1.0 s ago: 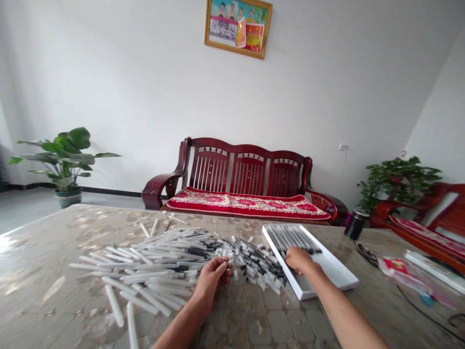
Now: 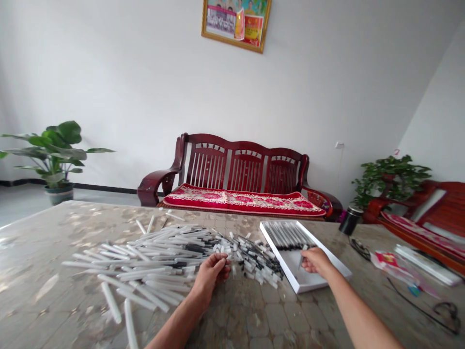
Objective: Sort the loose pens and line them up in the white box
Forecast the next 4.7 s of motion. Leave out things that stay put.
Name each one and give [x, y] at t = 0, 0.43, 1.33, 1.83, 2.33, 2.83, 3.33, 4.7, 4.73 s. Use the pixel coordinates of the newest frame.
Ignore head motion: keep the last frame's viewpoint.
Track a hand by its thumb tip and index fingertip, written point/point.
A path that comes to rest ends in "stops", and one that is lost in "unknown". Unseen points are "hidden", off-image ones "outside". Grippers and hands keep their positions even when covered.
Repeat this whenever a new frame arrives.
translucent capped gel pen: [302, 259] [302, 266] [307, 275] [310, 281] stops
left hand: [230, 258]/[226, 258] [230, 259]/[226, 258] [212, 248]/[208, 248] [187, 244]/[188, 240] [184, 243]/[191, 240] [202, 244]/[209, 249] [201, 246]/[209, 253] [216, 247]/[213, 252] [216, 247]/[213, 252]
right hand: [295, 251]/[300, 256] [311, 261]/[302, 257] [301, 262]/[295, 264] [226, 263]/[220, 260] [215, 259]/[209, 259] [222, 264]/[217, 265] [223, 271]/[219, 266] [255, 255]/[254, 257] [255, 254]/[253, 256]

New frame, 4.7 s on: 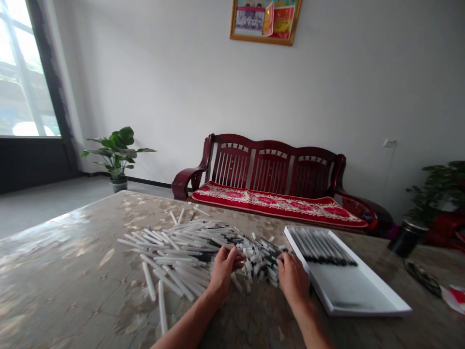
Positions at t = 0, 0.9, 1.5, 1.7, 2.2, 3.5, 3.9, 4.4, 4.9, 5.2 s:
translucent white pen barrel: [234, 251] [239, 253] [237, 251] [232, 249] [233, 251] [235, 253] [240, 255] [242, 257] stops
left hand: [239, 246]/[236, 250] [242, 250]/[238, 253] [241, 251]/[240, 252] [234, 248]/[234, 248] [239, 249]/[236, 249] [245, 251]/[239, 253] [247, 254]/[241, 255] [249, 256]/[243, 256] [251, 258]/[245, 259] [251, 259]/[246, 259]
right hand: [279, 260]/[277, 261] [267, 255]/[267, 254] [259, 258]/[258, 252] [269, 267]/[262, 265] [267, 272]/[262, 273] [265, 269]/[259, 270] [262, 262]/[258, 262] stops

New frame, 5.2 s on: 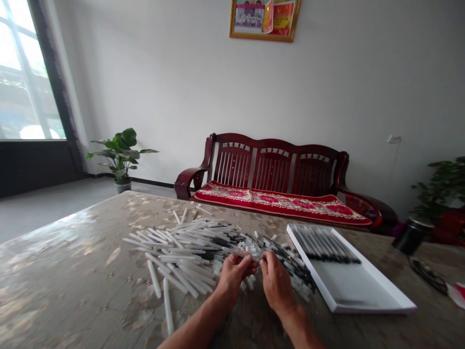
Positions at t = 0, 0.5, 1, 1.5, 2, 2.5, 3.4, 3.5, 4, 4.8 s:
translucent white pen barrel: [246, 255] [246, 255] [246, 255] [245, 254] [246, 254] [249, 260] [236, 248] [236, 248] [239, 251] [243, 252]
left hand: [253, 257]/[248, 257] [254, 256]/[248, 257] [255, 256]/[250, 259] [254, 255]/[248, 258] [256, 257]/[250, 259] [249, 252]/[253, 275] [242, 246]/[239, 247] [242, 246]/[237, 247] [245, 249]/[241, 249] [249, 252]/[245, 251]
right hand: [263, 259]/[260, 262] [261, 257]/[260, 266] [262, 256]/[260, 271] [259, 258]/[258, 267] [260, 256]/[259, 271] [265, 255]/[268, 273] [260, 276]/[251, 275] [262, 274]/[251, 268] [263, 255]/[267, 254] [259, 257]/[261, 256]

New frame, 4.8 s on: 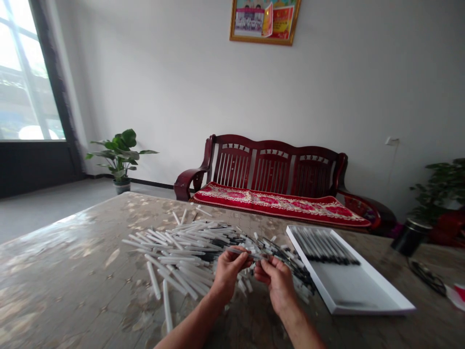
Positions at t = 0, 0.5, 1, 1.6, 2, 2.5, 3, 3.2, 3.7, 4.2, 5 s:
translucent white pen barrel: [243, 253] [253, 252] [268, 250] [352, 287] [343, 294] stops
left hand: [250, 254]/[246, 252] [249, 252]/[244, 250] [253, 254]/[248, 245] [243, 249]/[238, 245] [237, 247]/[232, 245] [232, 244]/[230, 244] [209, 239]/[210, 236] [206, 238]/[207, 235] [212, 239]/[214, 237] [211, 251]/[219, 243] [231, 246]/[233, 248]
right hand: [260, 258]/[261, 257] [260, 256]/[260, 251] [279, 254]/[277, 252] [363, 292]/[353, 287] [354, 296]/[340, 293] [328, 274]/[318, 272] [227, 275]/[224, 269] [223, 272]/[219, 265] [245, 266]/[241, 263] [254, 264]/[248, 255] [270, 256]/[265, 250]

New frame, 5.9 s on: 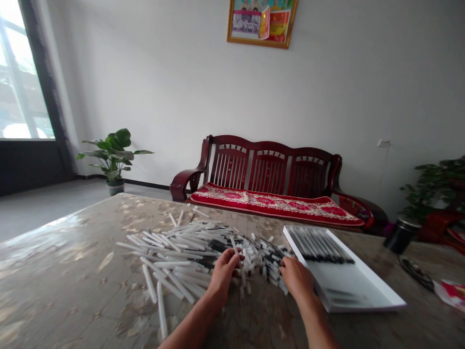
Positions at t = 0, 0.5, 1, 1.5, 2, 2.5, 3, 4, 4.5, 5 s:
translucent white pen barrel: [234, 245] [237, 246] [245, 253] [241, 255] hidden hidden hidden hidden hidden hidden
left hand: [241, 253]/[241, 253] [243, 253]/[243, 251] [244, 260]/[246, 255] [240, 260]/[244, 255] [240, 260]/[244, 255] [247, 268]/[252, 264] [235, 255]/[240, 251] [239, 259]/[244, 257] stops
right hand: [284, 267]/[281, 267] [285, 271]/[283, 271] [279, 259]/[273, 258] [276, 254]/[269, 253] [279, 254]/[270, 253] [258, 258]/[251, 247] [261, 262]/[256, 261] [256, 273]/[248, 271] [262, 258]/[258, 256] [263, 259]/[257, 258]

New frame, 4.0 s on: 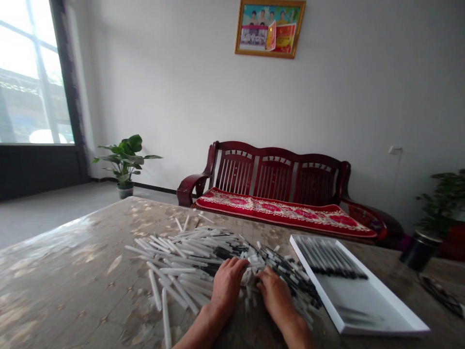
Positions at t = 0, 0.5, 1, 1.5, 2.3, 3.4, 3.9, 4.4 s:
left hand: [245, 268]/[250, 267] [246, 269]/[251, 266] [247, 270]/[252, 268] [246, 272]/[252, 268] [247, 272]/[252, 270] [241, 254]/[240, 258] [245, 256]/[243, 262] [246, 258]/[245, 263]
right hand: [262, 284]/[254, 282] [268, 268]/[265, 267] [269, 270]/[263, 269] [270, 271]/[263, 270] [265, 272]/[261, 274] [264, 264]/[260, 265] [264, 266]/[262, 274] [266, 264]/[263, 279]

